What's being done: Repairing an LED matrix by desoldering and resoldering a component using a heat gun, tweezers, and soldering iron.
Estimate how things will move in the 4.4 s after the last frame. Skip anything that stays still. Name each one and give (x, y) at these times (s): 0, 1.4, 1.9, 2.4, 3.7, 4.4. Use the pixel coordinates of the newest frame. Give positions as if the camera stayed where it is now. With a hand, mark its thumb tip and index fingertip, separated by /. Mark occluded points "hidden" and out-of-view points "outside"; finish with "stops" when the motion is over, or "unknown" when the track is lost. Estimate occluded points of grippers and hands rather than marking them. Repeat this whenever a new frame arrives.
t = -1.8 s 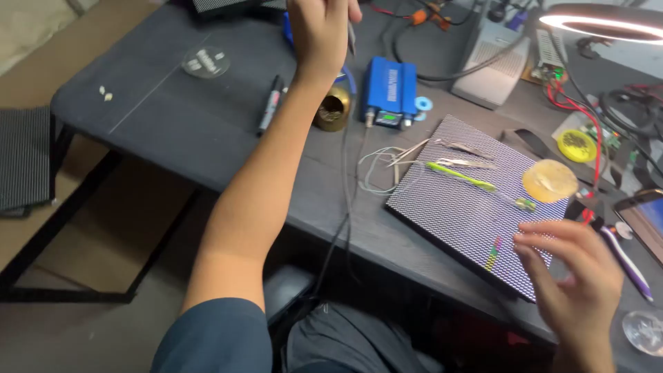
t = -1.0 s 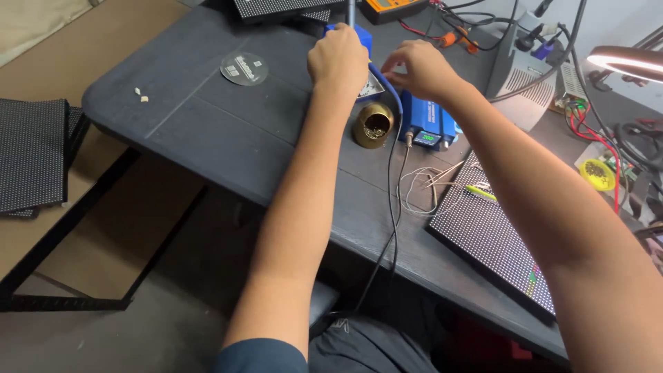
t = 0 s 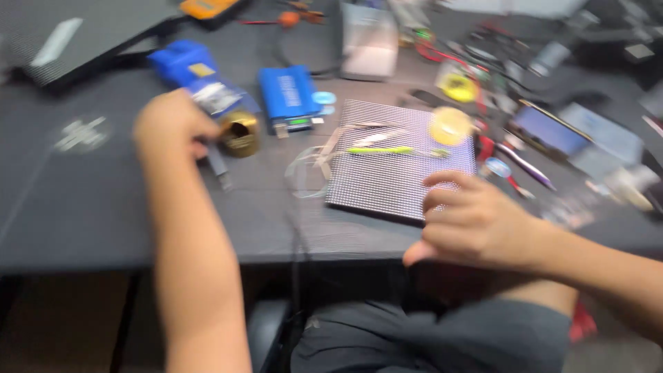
grey pen-shaped tool with metal tip: (215, 160) (243, 158) stops
left hand: (214, 140)/(208, 138) (261, 172)/(269, 169) (369, 229)/(363, 227) (600, 274)/(583, 218) (412, 130)/(410, 133) (409, 155)/(392, 143)
right hand: (406, 256)/(440, 238) outside/(591, 262) (470, 275)/(465, 282) (551, 233)/(507, 204) (469, 187)/(466, 185) (466, 186)/(462, 188)

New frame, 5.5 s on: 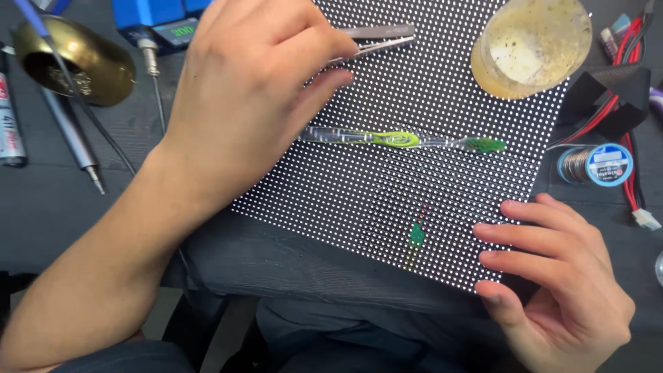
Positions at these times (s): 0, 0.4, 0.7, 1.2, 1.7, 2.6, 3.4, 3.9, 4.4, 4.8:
silver tweezers with perforated grip: (363, 48) (355, 45) (347, 148) (369, 216) (368, 229) (367, 233) (365, 230) stops
left hand: (350, 81)/(340, 57) (317, 66)/(347, 24) (398, 180)/(394, 164) (406, 211)/(408, 198) (378, 217)/(396, 218) (375, 217)/(391, 219) stops
right hand: (488, 283)/(488, 261) (488, 284)/(488, 258) (481, 279)/(482, 256) (473, 280)/(476, 250) stops

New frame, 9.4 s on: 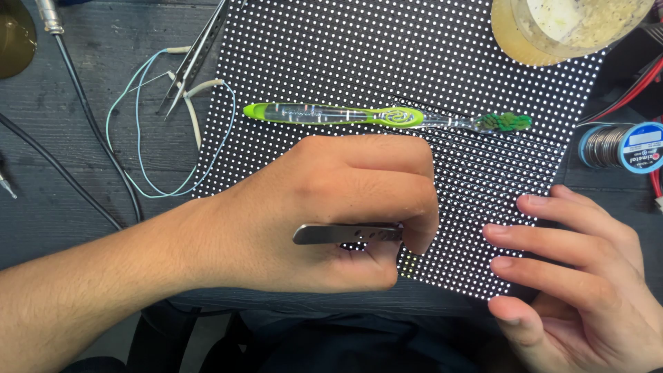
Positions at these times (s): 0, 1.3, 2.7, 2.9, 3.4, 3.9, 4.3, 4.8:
silver tweezers with perforated grip: (358, 234) (361, 239) (357, 252) (354, 245) stops
left hand: (390, 241)/(409, 252) (389, 242)/(411, 261) (404, 246)/(421, 250) (399, 241)/(411, 248) (395, 246)/(407, 250) (405, 246)/(404, 252) (402, 246)/(407, 254) (400, 247)/(402, 254)
right hand: (504, 308)/(506, 265) (500, 306)/(504, 265) (508, 273)/(505, 267) (523, 269)/(517, 260) (506, 272)/(504, 255) (503, 273)/(501, 255) (500, 277)/(501, 256) (500, 279)/(498, 256)

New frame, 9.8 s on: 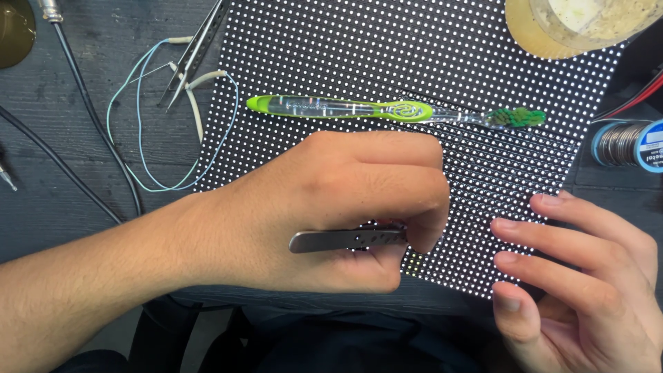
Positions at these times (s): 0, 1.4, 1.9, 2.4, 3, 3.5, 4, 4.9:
left hand: (399, 242)/(412, 250) (394, 246)/(407, 254) (391, 245)/(403, 254) (388, 251)/(400, 256) (395, 249)/(403, 258) (401, 251)/(405, 256) (397, 250)/(403, 257) (398, 252)/(409, 258)

